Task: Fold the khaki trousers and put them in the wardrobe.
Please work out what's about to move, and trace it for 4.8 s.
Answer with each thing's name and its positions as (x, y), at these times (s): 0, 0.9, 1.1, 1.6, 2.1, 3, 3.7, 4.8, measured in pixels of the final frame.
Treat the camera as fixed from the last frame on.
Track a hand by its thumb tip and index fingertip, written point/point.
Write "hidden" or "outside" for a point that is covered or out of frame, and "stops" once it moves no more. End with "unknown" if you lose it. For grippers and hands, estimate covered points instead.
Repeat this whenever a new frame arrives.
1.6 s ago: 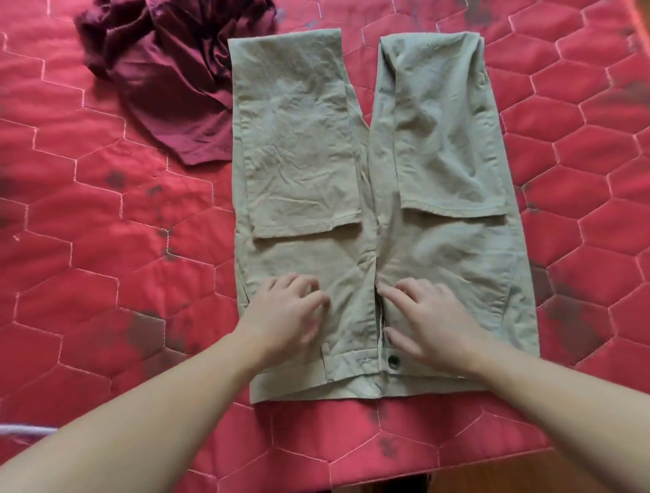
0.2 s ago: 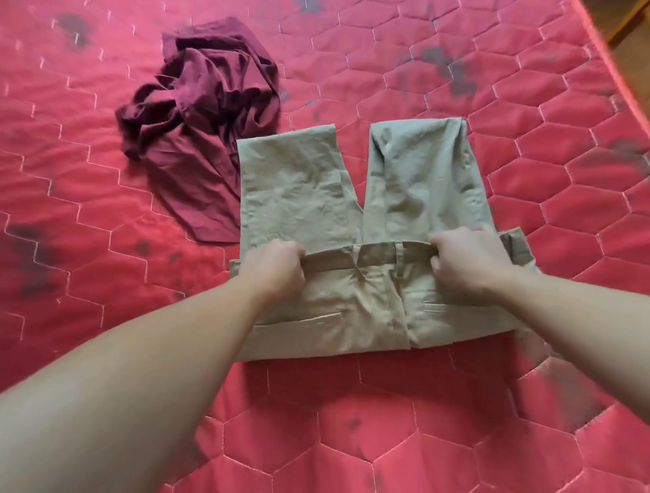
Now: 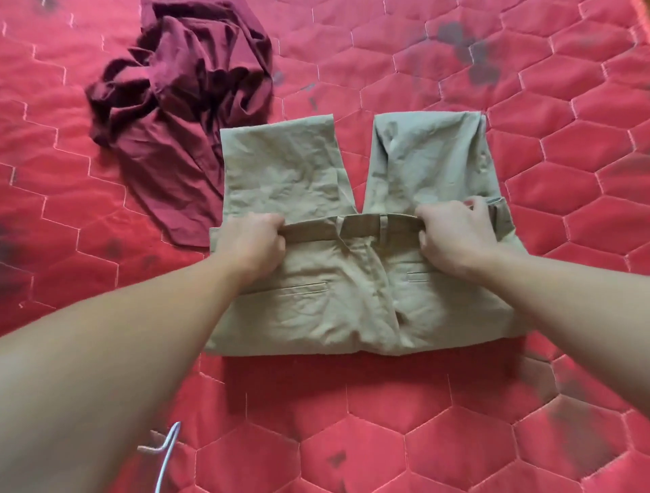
khaki trousers: (364, 244) (368, 239) (370, 238) (363, 242) (360, 247) (346, 247) (359, 260) (366, 268)
left hand: (276, 229)/(278, 225) (295, 226)/(293, 220) (299, 227)/(309, 203) (365, 253)/(376, 223) (423, 248)/(429, 211) (417, 271)/(420, 229) (320, 254)/(309, 207) (225, 250)/(217, 222)
right hand: (428, 226)/(425, 228) (405, 211)/(423, 220) (406, 209)/(421, 217) (383, 205)/(386, 186) (431, 135)/(427, 132) (442, 313)/(437, 299) (391, 207)/(412, 177) (265, 279)/(265, 282)

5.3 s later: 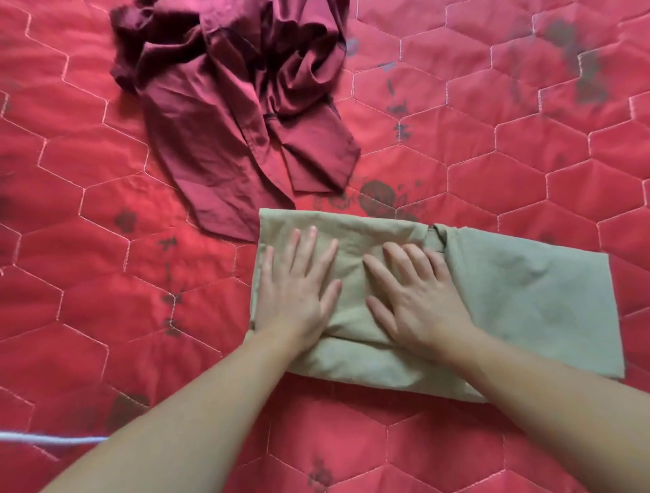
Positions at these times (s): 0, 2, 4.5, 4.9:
khaki trousers: (432, 310) (519, 321) (598, 384) (606, 399)
left hand: (337, 283)/(330, 245) (542, 328)/(538, 282) outside/(615, 358) (623, 424)/(604, 367)
right hand: (368, 294)/(373, 260) outside outside/(619, 346) (624, 330)/(614, 337)

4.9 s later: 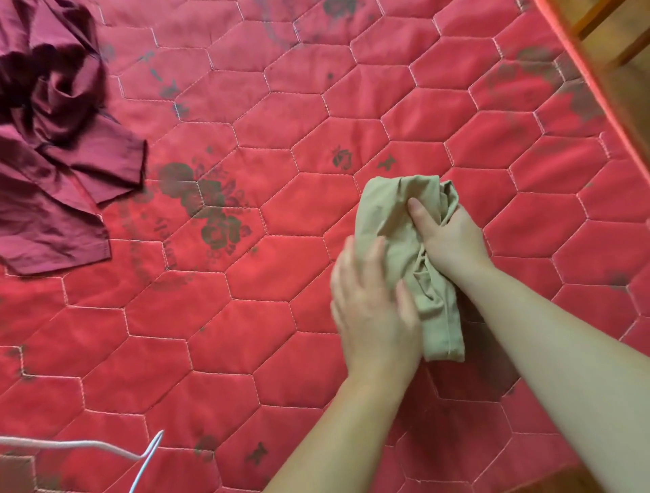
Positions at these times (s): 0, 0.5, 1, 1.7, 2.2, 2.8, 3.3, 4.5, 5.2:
khaki trousers: (409, 264) (380, 284) (399, 289) (375, 313) outside hidden hidden hidden hidden
left hand: (399, 278)/(378, 238) (332, 251)/(351, 275) (418, 315)/(349, 238) (367, 346)/(346, 322) unknown
right hand: (409, 199)/(426, 210) (425, 210)/(418, 238) (357, 256)/(344, 225) (378, 254)/(430, 238) unknown

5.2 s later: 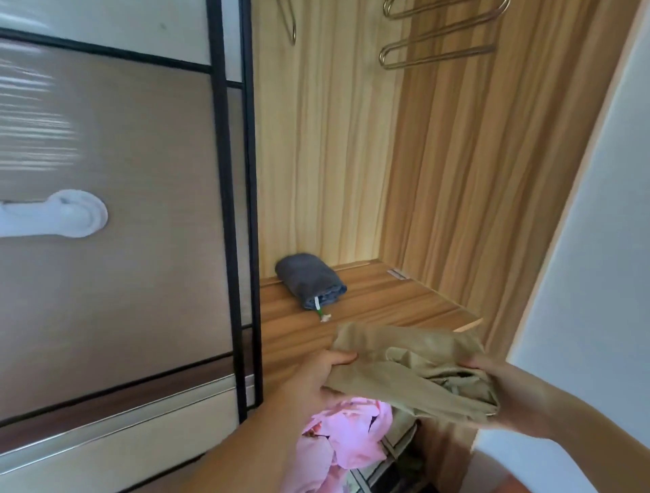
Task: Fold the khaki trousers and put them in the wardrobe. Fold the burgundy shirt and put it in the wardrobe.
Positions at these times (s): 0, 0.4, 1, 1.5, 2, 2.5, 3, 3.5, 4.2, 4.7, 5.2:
khaki trousers: (414, 371) (335, 309) (291, 303) (278, 292) (280, 277) (272, 286) (272, 286) hidden hidden hidden hidden
left hand: (358, 362)/(362, 362) (310, 284)/(310, 300) (293, 303)/(281, 295) (286, 316)/(274, 287) (294, 283)/(283, 266) (361, 296)/(360, 280) (523, 422)/(503, 381) unknown
right hand: (448, 365)/(437, 375) (357, 318)/(349, 323) (310, 319)/(315, 315) (296, 304)/(284, 289) (305, 288)/(300, 274) (401, 293)/(402, 271) (646, 461)/outside unknown

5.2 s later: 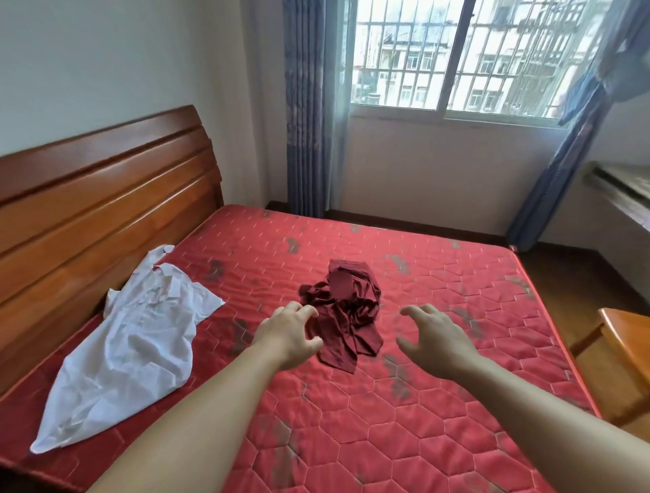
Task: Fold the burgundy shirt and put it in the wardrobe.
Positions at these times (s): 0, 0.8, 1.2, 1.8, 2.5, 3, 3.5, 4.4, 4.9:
burgundy shirt: (343, 308) (343, 308) (343, 308) (340, 310) (357, 310) (381, 293) (419, 272) (432, 311) (428, 337)
left hand: (322, 336)/(318, 309) (315, 311)/(315, 305) (323, 362)/(324, 344) (328, 368)/(331, 353) (387, 337)/(387, 346) (428, 191)/(424, 203) (480, 122)/(461, 131) (452, 198)/(455, 204) (455, 266)/(447, 263)
right hand: (395, 334)/(397, 306) (360, 314)/(367, 308) (340, 353)/(355, 345) (334, 360)/(337, 363) (383, 355)/(381, 344) (398, 275)/(400, 263) (485, 251)/(476, 258) (476, 276)/(482, 287) (483, 240)/(479, 259)

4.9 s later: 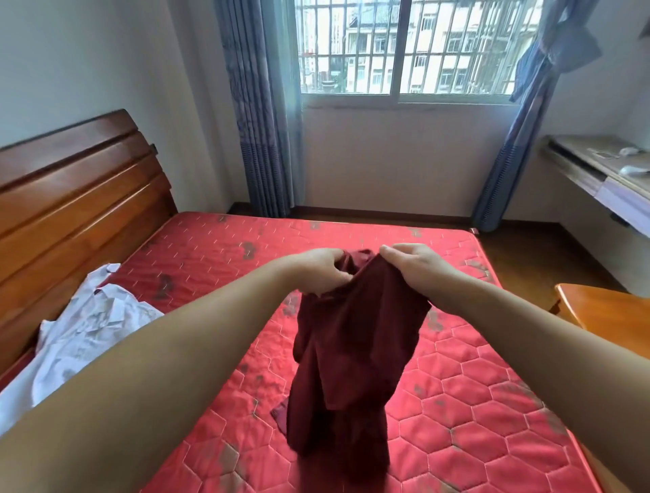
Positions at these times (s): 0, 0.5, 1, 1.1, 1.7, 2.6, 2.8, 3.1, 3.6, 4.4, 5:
burgundy shirt: (350, 351) (370, 350) (390, 320) (387, 318) (388, 317) (386, 342) (395, 340) (398, 342) (403, 345) (401, 330) (428, 345)
left hand: (353, 279)/(348, 275) (364, 270)/(376, 267) (328, 249)/(353, 228) (346, 251)/(363, 223) (379, 210)/(388, 220) (393, 220)/(397, 246) (374, 204)/(374, 201) (422, 227)/(428, 232) (426, 227)/(430, 230) (391, 289)/(396, 280) (394, 246)/(374, 255)
right hand: (378, 248)/(375, 269) (419, 238)/(411, 236) (458, 199)/(442, 206) (455, 192)/(441, 197) (466, 184)/(449, 180) (412, 187)/(402, 212) (404, 181)/(399, 201) (417, 158)/(431, 181) (427, 226)/(432, 223) (454, 186)/(457, 208) (539, 234)/(534, 232)

